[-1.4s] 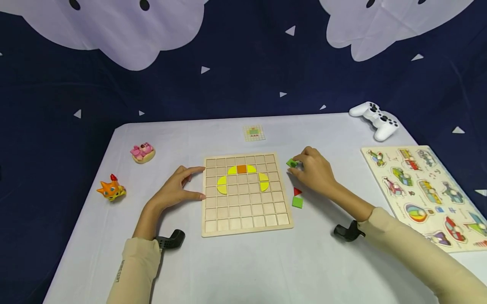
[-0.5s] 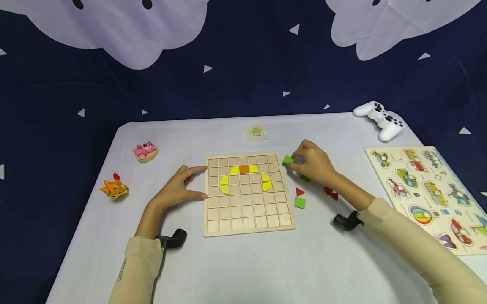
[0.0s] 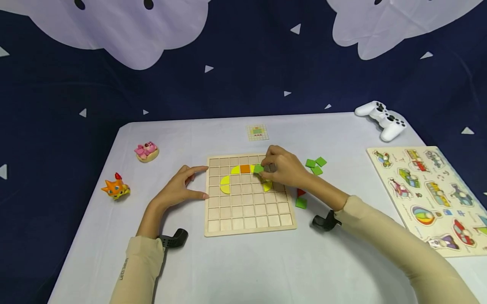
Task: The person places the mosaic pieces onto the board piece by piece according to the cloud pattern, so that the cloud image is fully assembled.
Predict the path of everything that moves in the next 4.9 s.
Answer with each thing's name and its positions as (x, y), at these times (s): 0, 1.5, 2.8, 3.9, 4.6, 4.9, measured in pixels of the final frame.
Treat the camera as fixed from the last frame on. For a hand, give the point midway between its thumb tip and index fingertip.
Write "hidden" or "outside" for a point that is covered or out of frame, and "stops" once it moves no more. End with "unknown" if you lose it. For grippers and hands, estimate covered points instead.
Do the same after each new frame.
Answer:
green square tile: (258, 169) (235, 180) stops
green square tile: (307, 178) (307, 178) (307, 176) (255, 178) (245, 178) (245, 179)
right hand: (263, 171) (239, 180) (310, 179) (258, 179) (248, 180) (250, 179)

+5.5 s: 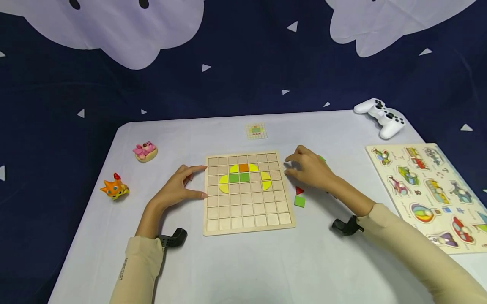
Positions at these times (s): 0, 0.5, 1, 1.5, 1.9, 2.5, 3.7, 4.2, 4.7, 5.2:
green square tile: (309, 161) (308, 161) (309, 161) (288, 165) (269, 172) (255, 177) stops
green square tile: (315, 169) (315, 169) (315, 169) (315, 169) (315, 169) (315, 169) (315, 169) (315, 169) (314, 170) (287, 172)
right hand: (287, 167) (310, 162) (311, 163) (291, 167) (270, 174) (256, 178) (307, 170) (320, 171) (318, 172) (291, 176)

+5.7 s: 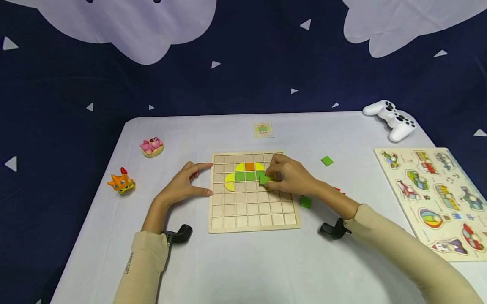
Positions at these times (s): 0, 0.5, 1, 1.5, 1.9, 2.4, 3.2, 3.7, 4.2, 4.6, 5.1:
green square tile: (264, 180) (243, 186) stops
green square tile: (327, 160) (327, 160) (327, 160) (327, 160) (327, 160) (323, 162) (277, 175) (255, 184) stops
right hand: (267, 183) (246, 188) (243, 188) (290, 163) (329, 160) (327, 164) (281, 177) (259, 187) (254, 187) (281, 187) (307, 202)

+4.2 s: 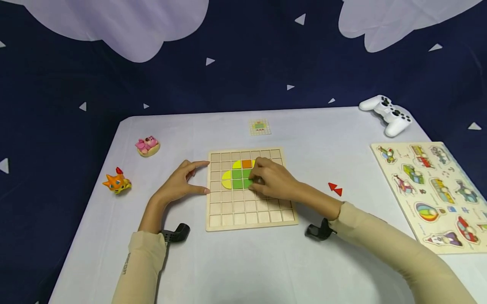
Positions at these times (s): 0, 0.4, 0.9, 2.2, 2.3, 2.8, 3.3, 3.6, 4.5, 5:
green square tile: (303, 199) (303, 199) (302, 198) (274, 188) (269, 186) (259, 182) stops
red triangle tile: (302, 188) (302, 188) (302, 188) hidden hidden hidden hidden hidden (301, 188) (283, 187)
right hand: (251, 184) (278, 185) (304, 199) (276, 191) (271, 189) (262, 184) (260, 185) (278, 183) (303, 189) (283, 191)

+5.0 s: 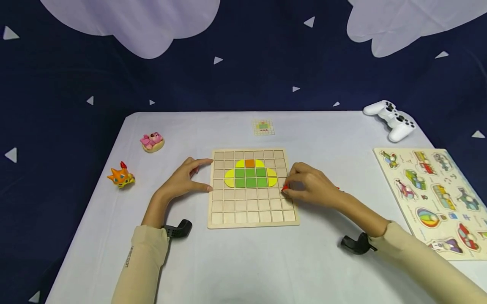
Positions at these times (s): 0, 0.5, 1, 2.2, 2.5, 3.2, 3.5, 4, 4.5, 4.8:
red triangle tile: (285, 187) (252, 192) (240, 196) stops
red triangle tile: (334, 188) (334, 188) (334, 188) (334, 188) (334, 188) (334, 188) (333, 188) (329, 187) (297, 186) (277, 187)
right hand: (286, 191) (252, 194) (239, 196) (295, 185) (322, 180) (336, 186) (334, 188) (329, 190) (298, 189) (279, 190)

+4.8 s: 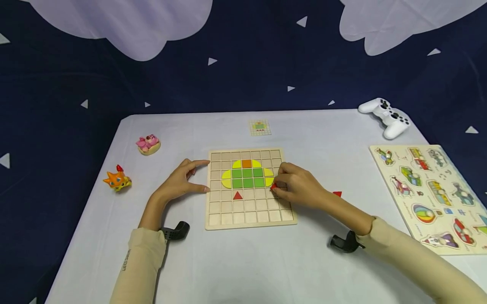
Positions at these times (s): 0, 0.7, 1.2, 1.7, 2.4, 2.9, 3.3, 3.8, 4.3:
red triangle tile: (274, 187) (248, 196) stops
red triangle tile: (338, 193) (338, 193) (338, 193) (338, 193) (338, 193) (338, 193) (334, 193) (301, 190) (267, 193)
right hand: (275, 189) (250, 196) (249, 197) (273, 194) (329, 196) (341, 196) (335, 196) (304, 192) (270, 195)

